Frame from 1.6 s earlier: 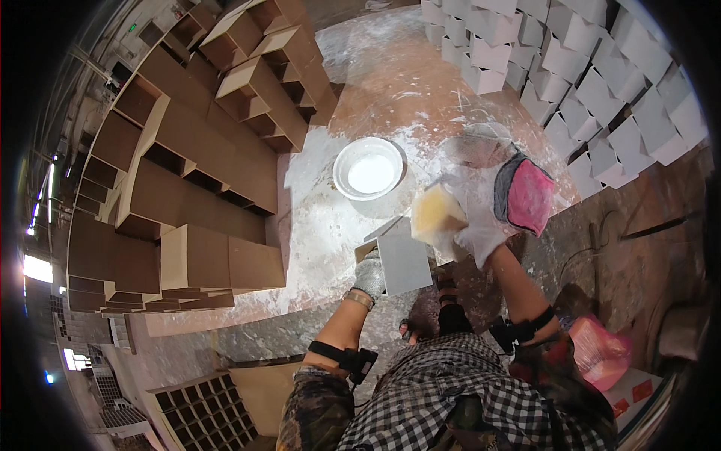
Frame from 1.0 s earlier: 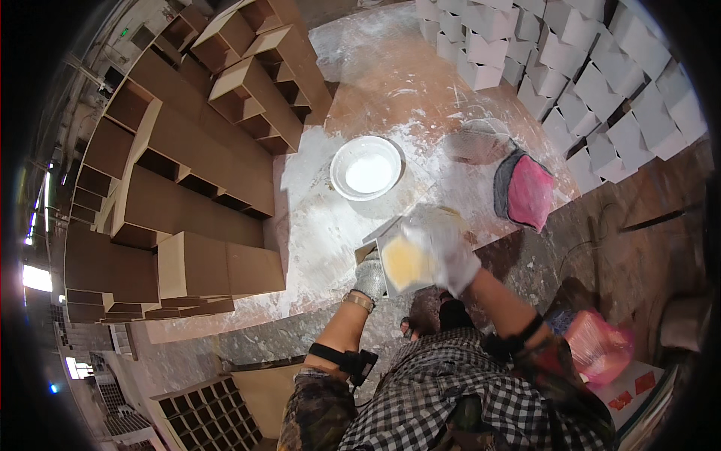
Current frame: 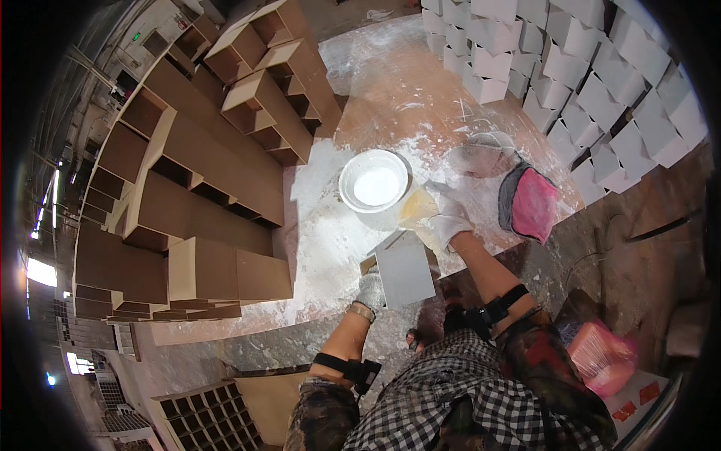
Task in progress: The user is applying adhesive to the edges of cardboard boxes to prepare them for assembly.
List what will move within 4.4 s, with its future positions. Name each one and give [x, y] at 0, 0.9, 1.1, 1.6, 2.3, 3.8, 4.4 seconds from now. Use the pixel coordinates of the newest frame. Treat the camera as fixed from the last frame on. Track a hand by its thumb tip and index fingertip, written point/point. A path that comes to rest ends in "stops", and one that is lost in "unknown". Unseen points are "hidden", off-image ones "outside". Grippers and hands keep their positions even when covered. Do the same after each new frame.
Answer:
yellow sponge: [418, 210] [422, 342] [433, 316] [414, 238] [409, 263] [447, 318] [421, 265]
right hand: [418, 219]/[423, 196] [432, 340]/[418, 310] [438, 332]/[436, 293] [409, 253]/[417, 215] [424, 278]/[428, 236] [457, 328]/[462, 293] [426, 271]/[438, 238]

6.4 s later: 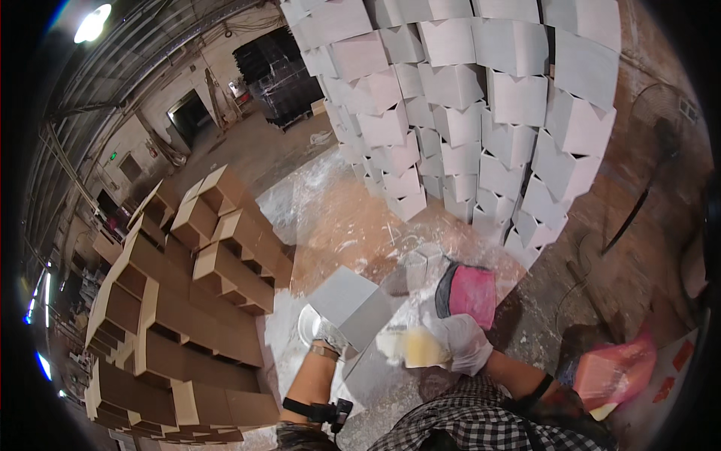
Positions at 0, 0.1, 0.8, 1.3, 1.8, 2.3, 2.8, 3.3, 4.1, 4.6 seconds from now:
white-coated open box: hidden hidden [389, 191] [439, 271] [431, 257] outside outside outside stops
yellow sponge: [422, 347] [455, 326] [464, 278] [476, 278] stops
right hand: [428, 357]/[428, 325] [462, 339]/[460, 301] [467, 284]/[475, 267] [453, 295]/[457, 280] [440, 307]/[437, 299] [409, 286]/[405, 291] [428, 290]/[425, 297] [430, 298]/[426, 297] [431, 302]/[427, 302] [426, 314]/[420, 309]

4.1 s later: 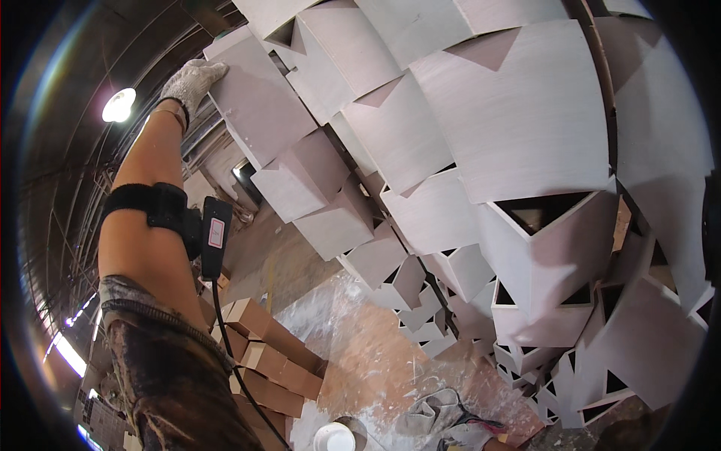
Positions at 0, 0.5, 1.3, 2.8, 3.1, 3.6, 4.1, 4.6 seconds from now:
brown open cardboard box: [150, 448] [150, 448] [150, 448] [150, 448] [150, 448] [150, 448] outside outside
left hand: [228, 73]/[216, 65] [219, 54]/[214, 59] [234, 112]/[227, 88] outside outside outside outside outside
right hand: [445, 437]/[443, 435] [443, 441]/[440, 435] [459, 443]/[457, 437] outside outside outside outside outside

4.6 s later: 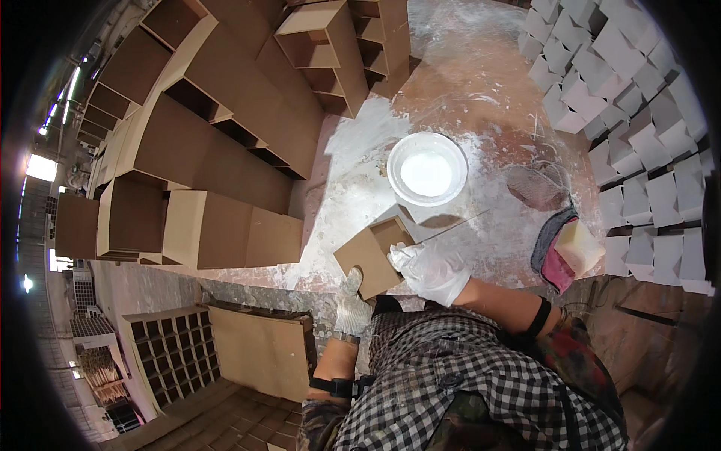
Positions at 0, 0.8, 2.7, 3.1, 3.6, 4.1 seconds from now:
white soaked rag: [402, 258] [395, 234] [404, 244] [383, 253] [399, 234] [403, 281]
right hand: [405, 270]/[393, 256] [389, 235]/[389, 230] [403, 242]/[400, 233] [380, 264]/[371, 253] [397, 240]/[404, 237] [415, 286]/[402, 275]

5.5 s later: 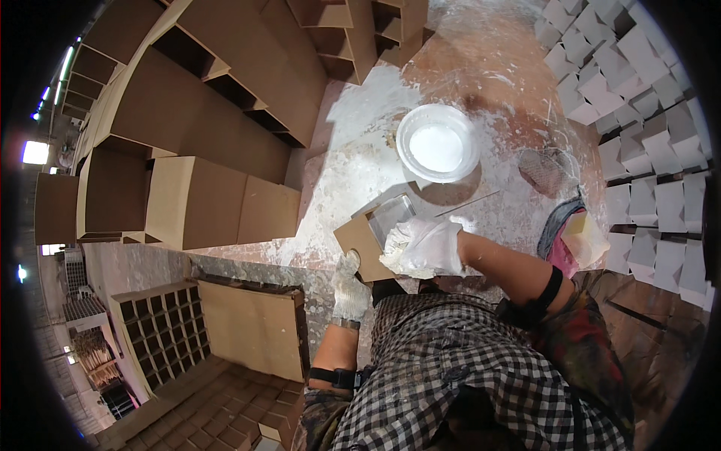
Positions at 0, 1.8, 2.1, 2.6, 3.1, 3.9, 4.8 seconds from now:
white soaked rag: [400, 255] [380, 220] [387, 236] [412, 237] [412, 245] [435, 205] [424, 225]
right hand: [399, 273]/[402, 265] [379, 219]/[376, 220] [390, 248]/[376, 247] [419, 253]/[410, 249] [419, 257]/[414, 253] [430, 193]/[424, 185] [432, 238]/[430, 237]

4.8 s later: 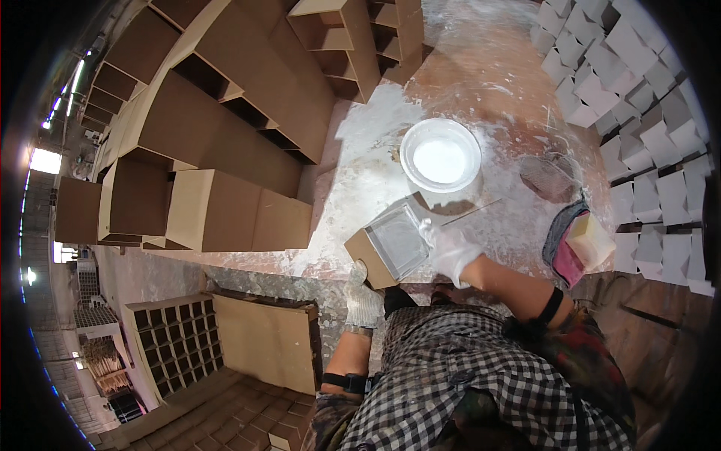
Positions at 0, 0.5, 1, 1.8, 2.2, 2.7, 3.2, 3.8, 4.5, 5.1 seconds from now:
brown open cardboard box: [389, 245] [390, 243] [393, 238] [392, 246] [392, 240] [391, 241] [395, 242] [390, 234] [385, 234] [413, 233]
white soaked rag: [430, 233] [448, 233] [413, 269] [399, 251] [437, 263] [388, 230] [420, 200] [484, 206] [472, 203] [447, 152]
left hand: [359, 263]/[366, 254] [360, 262]/[370, 253] [369, 260]/[378, 251] [371, 265]/[379, 253] [370, 263]/[376, 252] [369, 261]/[376, 251] [372, 259]/[378, 250] [365, 251]/[366, 242] [390, 258]/[386, 241] [421, 252]/[421, 237]
right hand: [437, 245]/[436, 245] [451, 245]/[441, 233] [420, 286]/[407, 269] [407, 271]/[396, 248] [446, 285]/[430, 266] [398, 247]/[381, 229] [421, 194]/[409, 192] [506, 212]/[496, 203] [490, 215]/[480, 192] [446, 160]/[443, 148]

